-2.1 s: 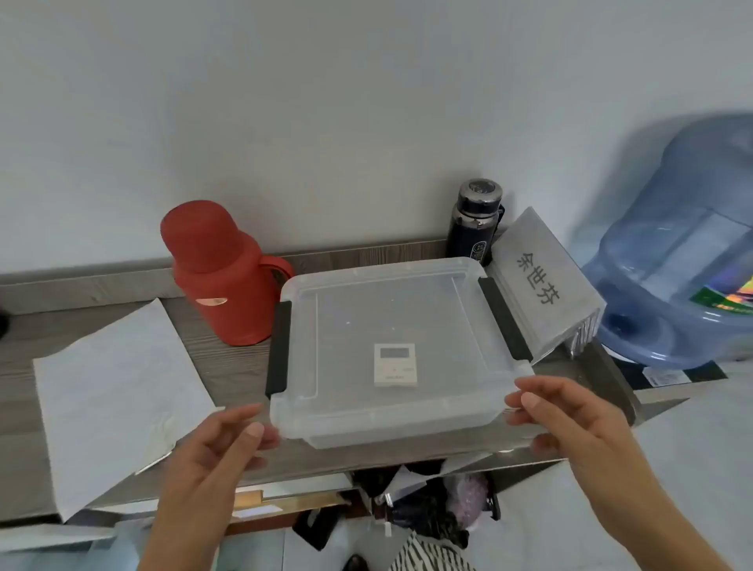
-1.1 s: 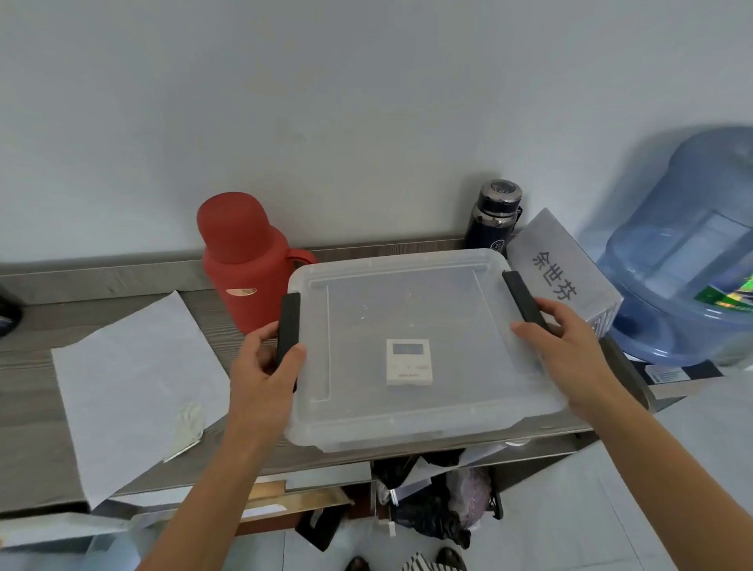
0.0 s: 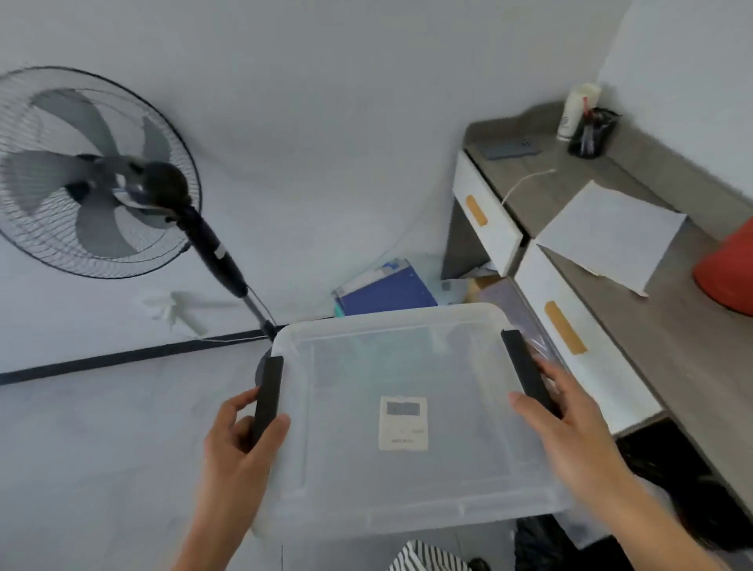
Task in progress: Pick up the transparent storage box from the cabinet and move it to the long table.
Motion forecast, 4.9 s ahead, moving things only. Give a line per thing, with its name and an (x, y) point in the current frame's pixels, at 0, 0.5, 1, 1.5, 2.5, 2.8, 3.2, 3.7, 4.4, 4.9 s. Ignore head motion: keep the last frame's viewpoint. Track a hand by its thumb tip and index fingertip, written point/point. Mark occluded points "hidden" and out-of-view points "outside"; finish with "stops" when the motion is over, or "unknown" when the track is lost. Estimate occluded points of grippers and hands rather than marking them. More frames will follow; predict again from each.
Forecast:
transparent storage box with black latches: (402, 421) (40, 524) outside outside outside outside outside outside outside outside
transparent box lid: (402, 412) (28, 517) outside outside outside outside outside outside outside outside
white digital timer: (404, 423) (37, 527) outside outside outside outside outside outside outside outside
left hand: (288, 420)/(275, 394) outside outside outside outside outside outside outside outside outside
right hand: (510, 394)/(518, 356) (142, 443)/(155, 403) outside outside outside outside outside outside outside outside

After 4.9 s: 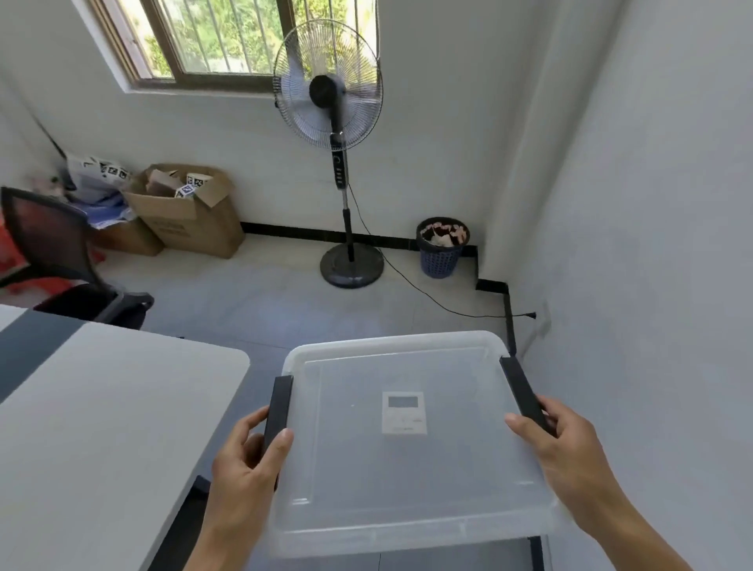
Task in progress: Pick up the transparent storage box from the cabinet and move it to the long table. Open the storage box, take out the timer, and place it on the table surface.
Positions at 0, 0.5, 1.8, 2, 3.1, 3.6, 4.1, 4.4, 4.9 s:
transparent storage box with black latches: (405, 439) (340, 263) (106, 220) (68, 239) (59, 357) (54, 367) stops
transparent box lid: (405, 433) (338, 254) (97, 211) (58, 230) (41, 354) (47, 358) (20, 342) outside outside
white digital timer: (404, 413) (343, 262) (100, 238) (63, 263) (48, 403) stops
left hand: (292, 430)/(284, 405) (268, 258)/(261, 249) (67, 241)/(48, 249) (33, 264)/(13, 274) (87, 359)/(85, 383) (98, 360)/(89, 389) (58, 354)/(53, 347) (5, 393)/(1, 408) (92, 381)/(74, 407)
right hand: (506, 415)/(504, 401) (394, 232)/(396, 225) (112, 177)/(104, 174) (66, 195)/(56, 194) outside outside outside outside outside

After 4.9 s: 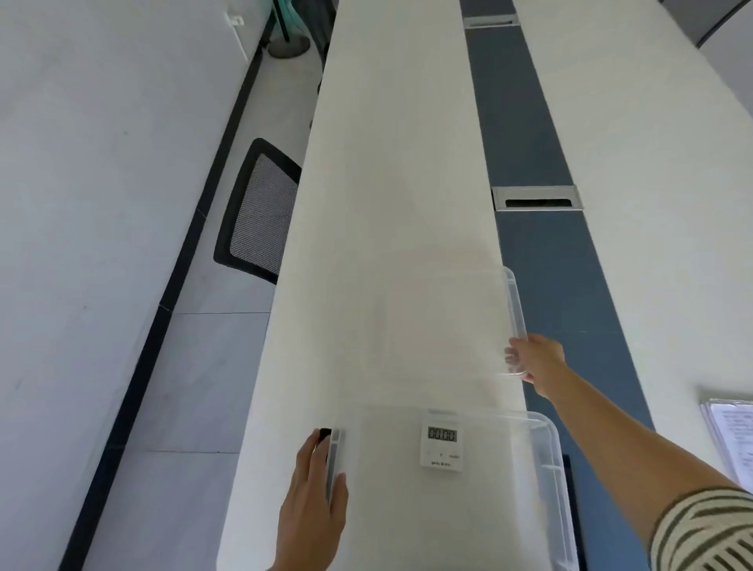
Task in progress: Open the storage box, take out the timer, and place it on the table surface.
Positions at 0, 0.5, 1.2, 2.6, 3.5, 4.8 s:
white digital timer: (441, 445) (441, 445) (440, 475) (411, 560) outside (632, 362)
left hand: (341, 472)/(330, 430) (347, 478)/(342, 441) (345, 481)/(328, 440) outside/(408, 525) outside/(440, 556) (425, 450)/(403, 436)
right hand: (512, 345)/(508, 344) (481, 368)/(477, 359) (444, 504)/(451, 456) outside/(418, 552) outside/(505, 547) (621, 370)/(653, 347)

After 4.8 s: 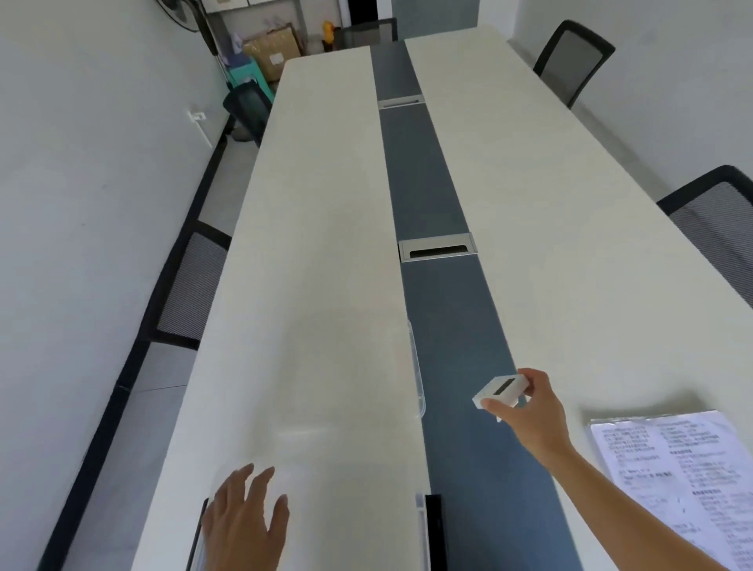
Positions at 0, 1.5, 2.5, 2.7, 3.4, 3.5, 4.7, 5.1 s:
white digital timer: (500, 392) (489, 365) (459, 360) (457, 400) (458, 424) (459, 418) (507, 375) (507, 375)
left hand: (287, 508)/(279, 496) (256, 487)/(251, 468) (249, 483)/(240, 457) (329, 420)/(330, 400) (438, 404)/(437, 406) (438, 403)/(438, 408) (304, 442)/(303, 432) (221, 507)/(201, 491)
right hand: (484, 402)/(513, 376) (460, 363)/(494, 339) (463, 355)/(464, 340) (468, 392)/(453, 386) (490, 401)/(475, 403) (478, 414)/(482, 394) (427, 365)/(440, 348) (421, 388)/(432, 398)

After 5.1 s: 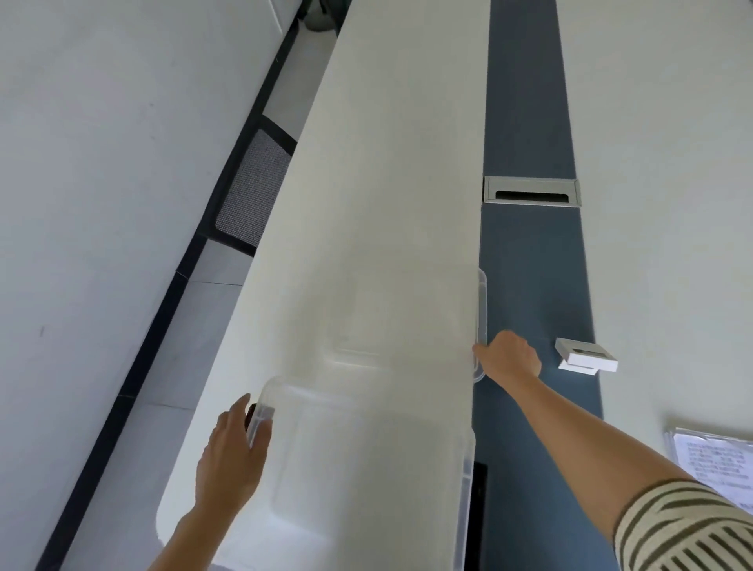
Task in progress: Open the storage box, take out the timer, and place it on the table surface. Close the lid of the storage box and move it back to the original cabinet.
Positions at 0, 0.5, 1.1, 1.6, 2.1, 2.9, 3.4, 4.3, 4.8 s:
transparent storage box with black latches: (353, 485) (353, 485) (353, 485) (353, 485) (353, 485) (353, 485) outside outside outside
transparent box lid: (407, 316) (405, 327) (326, 521) (328, 527) (343, 500) (336, 501) outside outside outside
left hand: (267, 418)/(249, 397) (262, 443)/(250, 416) (217, 472)/(229, 472) (229, 487)/(223, 480) (239, 468)/(242, 452) (244, 471)/(243, 458) outside outside outside
right hand: (483, 347)/(493, 361) (491, 342)/(494, 352) (456, 569)/(465, 542) outside/(462, 557) (439, 557)/(492, 525) (428, 538)/(474, 531) outside outside outside

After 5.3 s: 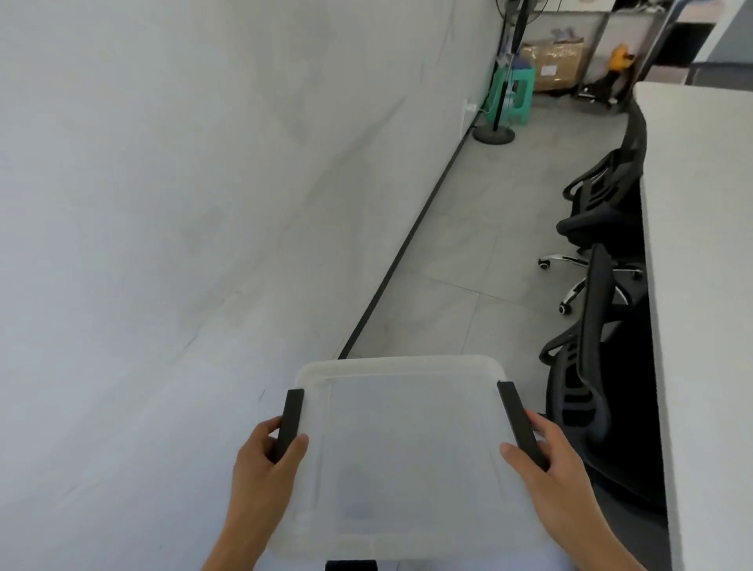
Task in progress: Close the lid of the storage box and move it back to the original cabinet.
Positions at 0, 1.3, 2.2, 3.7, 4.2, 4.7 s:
transparent storage box with black latches: (407, 457) (495, 107) (547, 39) outside outside outside
transparent box lid: (407, 449) (494, 114) (547, 45) outside outside outside
left hand: (304, 438)/(296, 420) (457, 103)/(452, 103) (521, 35)/(517, 37) outside outside outside
right hand: (499, 450)/(509, 417) (533, 112)/(544, 109) (577, 44)/(587, 45) outside outside outside

